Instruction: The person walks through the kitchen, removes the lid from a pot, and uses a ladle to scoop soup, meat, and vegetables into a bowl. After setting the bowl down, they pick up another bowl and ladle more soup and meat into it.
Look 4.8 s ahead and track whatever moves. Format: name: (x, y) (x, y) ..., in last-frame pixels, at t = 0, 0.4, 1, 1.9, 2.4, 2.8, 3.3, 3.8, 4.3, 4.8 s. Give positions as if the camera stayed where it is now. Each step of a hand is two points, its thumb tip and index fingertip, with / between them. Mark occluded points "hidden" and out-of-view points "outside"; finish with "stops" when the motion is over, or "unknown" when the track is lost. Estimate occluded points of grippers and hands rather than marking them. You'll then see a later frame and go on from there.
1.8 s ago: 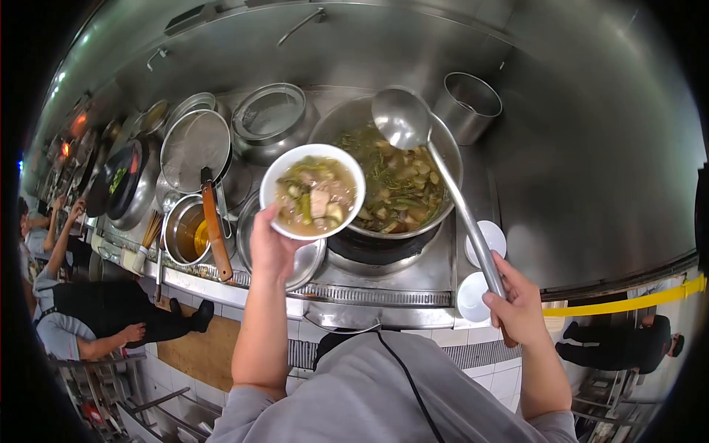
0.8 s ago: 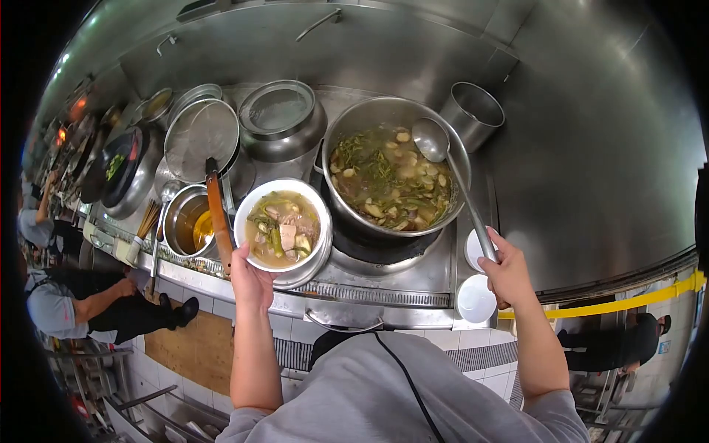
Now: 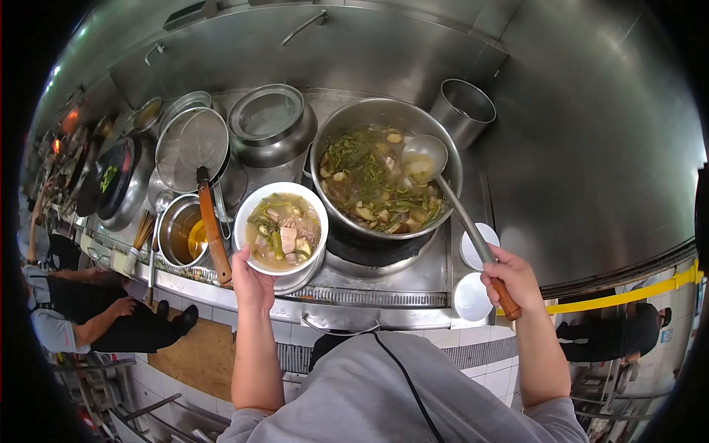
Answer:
steel ladle with wooden handle: (460, 210) (462, 221) (456, 223) (451, 212) (444, 220) (463, 208) (443, 216) (423, 221) (456, 218) (447, 219)
white bowl: (281, 228) (284, 229) (290, 226) (291, 226) (289, 228) (301, 221) (330, 206) (333, 211) (359, 300) outside
left hand: (244, 244)/(261, 228) (245, 244)/(260, 227) (250, 238)/(266, 222) (250, 239)/(266, 223) (249, 241)/(266, 226) (259, 231)/(278, 216) (289, 212)/(308, 202) (292, 219)/(310, 207) (329, 336)/(330, 306) outside
right hand: (488, 264)/(482, 244) (503, 263)/(489, 249) (487, 274)/(480, 253) (487, 263)/(475, 244) (483, 270)/(469, 251) (517, 271)/(495, 250) (538, 331)/(503, 297) (471, 346)/(475, 303) (499, 276)/(489, 243) (495, 247)/(479, 259)

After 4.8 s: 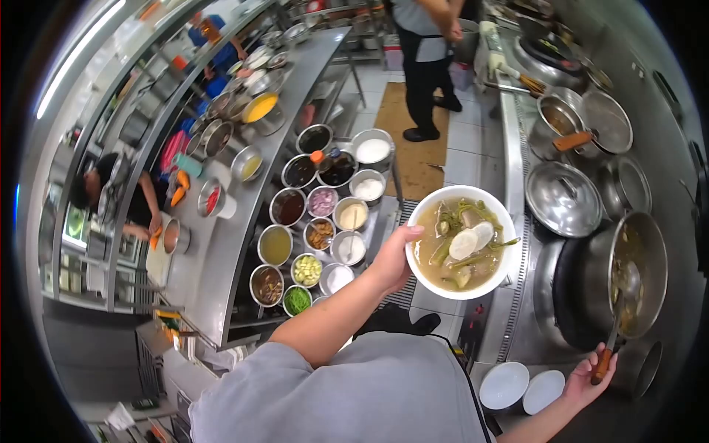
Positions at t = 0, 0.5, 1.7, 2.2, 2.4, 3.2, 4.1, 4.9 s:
steel ladle with wooden handle: (616, 323) (616, 306) (616, 306) (616, 306) (616, 306) (625, 299) (638, 302) (629, 321)
white bowl: (461, 241) (322, 271) (208, 299) hidden hidden hidden hidden hidden
white bowl: (504, 385) (504, 385) (504, 385) (506, 382) (497, 377) (524, 248) stops
left hand: (417, 223)/(436, 221) (284, 273)/(304, 261) (223, 312)/(220, 315) (254, 207)/(244, 198) (452, 228)/(455, 210) (528, 231)/(528, 235) stops
right hand: (615, 355)/(606, 343) (374, 261)/(362, 255) (426, 308)/(429, 292) (507, 387)/(528, 392) (502, 394)/(513, 399) (616, 314)/(617, 309) (635, 329)/(645, 313) (632, 341)/(628, 339)

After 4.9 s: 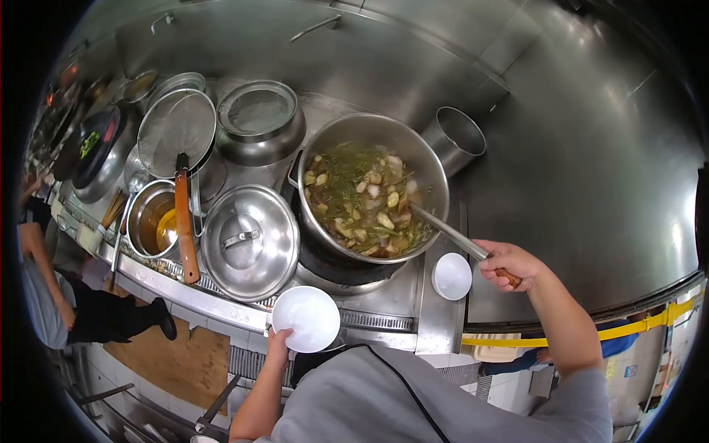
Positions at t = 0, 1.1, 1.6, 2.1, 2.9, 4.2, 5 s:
steel ladle with wooden handle: (441, 226) (414, 227) (418, 230) (416, 227) (414, 231) (442, 223) (416, 238)
white bowl: (305, 319) (303, 320) (292, 316) (296, 317) hidden (280, 272) (354, 189)
left hand: (289, 329)/(288, 314) (283, 329)/(284, 316) (269, 323)/(271, 310) (271, 322)/(273, 309) unknown
right hand: (483, 263)/(467, 243) (454, 292)/(447, 266) (457, 293)/(451, 268) (453, 283)/(446, 261) (458, 297)/(453, 265) (509, 294)/(486, 268) (477, 345)/(474, 303)

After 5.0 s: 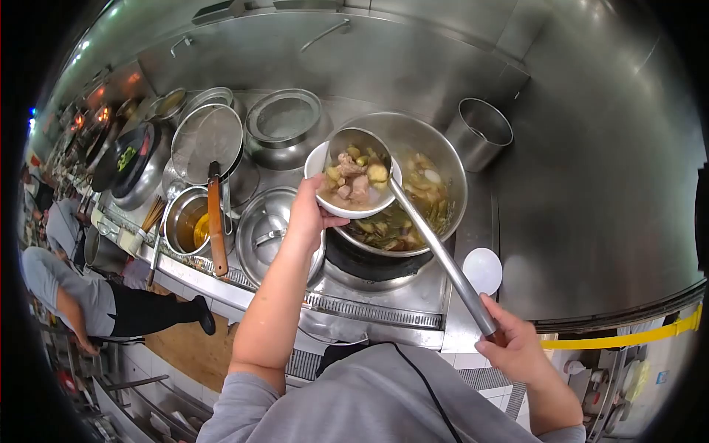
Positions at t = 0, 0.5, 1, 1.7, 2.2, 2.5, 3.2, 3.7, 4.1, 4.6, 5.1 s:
steel ladle with wooden handle: (425, 230) (474, 199) (475, 213) (454, 244) (458, 234) (454, 239) (441, 237) (445, 248) (467, 234) (495, 209) (543, 176)
white bowl: (352, 183) (333, 191) (307, 231) (292, 238) (290, 238) (296, 236) (293, 238) (291, 240) (297, 230) (321, 215) (323, 204)
left hand: (318, 173)/(334, 176) (291, 194)/(308, 189) (262, 237)/(279, 225) (248, 248)/(264, 232) (248, 248)/(261, 235) (254, 245)/(269, 231) (253, 249)/(268, 235) (251, 250)/(265, 237) (256, 241)/(271, 228) (281, 220)/(295, 212) (285, 203)/(297, 200)
right hand: (482, 344)/(482, 297) (508, 302)/(520, 259) (512, 276)/(511, 243) (519, 291)/(502, 268) (510, 307)/(498, 280) (499, 307)/(490, 278) (490, 308)/(486, 273) (508, 303)/(487, 284) (534, 313)/(510, 287) (586, 341)/(552, 299) (638, 326)/(602, 284)

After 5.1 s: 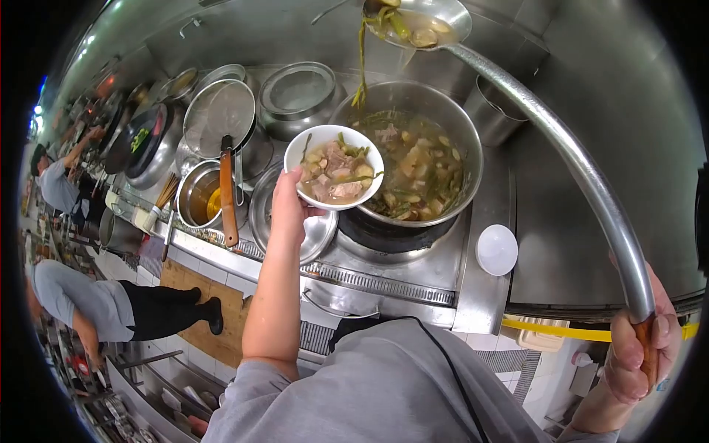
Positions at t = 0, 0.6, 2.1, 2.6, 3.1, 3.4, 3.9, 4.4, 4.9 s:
steel ladle with wooden handle: (554, 131) (517, 170) (431, 192) (451, 159) (422, 170) (431, 175) (424, 188) (437, 189) (415, 185)
white bowl: (333, 167) (376, 137) (258, 203) (262, 207) (266, 211) (266, 211) (271, 216) stops
left hand: (295, 165)/(308, 164) (340, 128)/(355, 135) (223, 217)/(234, 207) (227, 221)/(240, 209) (230, 224)/(243, 212) (231, 224)/(245, 212) (233, 229)/(246, 216) stops
right hand: (658, 298)/(620, 252) (607, 312)/(576, 255) (482, 257)/(473, 225) (489, 249)/(493, 210) (456, 231)/(457, 202) (481, 236)/(469, 213) (477, 241)/(465, 224) (494, 263)/(482, 237) (459, 263)/(457, 226)

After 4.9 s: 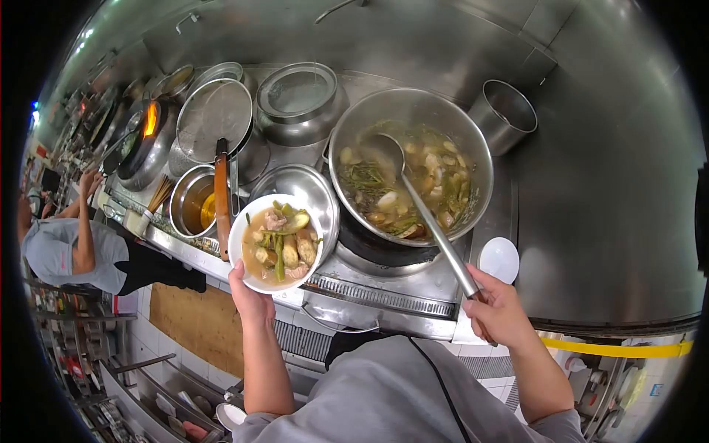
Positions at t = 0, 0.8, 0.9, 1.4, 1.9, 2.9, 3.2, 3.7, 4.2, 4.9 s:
steel ladle with wooden handle: (430, 220) (432, 230) (434, 227) (421, 233) (441, 220) (444, 207) (461, 196) (436, 224) (454, 220) (505, 207)
right hand: (471, 305)/(470, 264) (486, 310)/(474, 278) (490, 307)/(476, 276) (474, 313)/(463, 281) (497, 323)/(484, 286) (498, 274)/(481, 249) (485, 300)/(493, 258) (499, 296)/(478, 271) (502, 302)/(487, 276) (572, 324)/(544, 285)

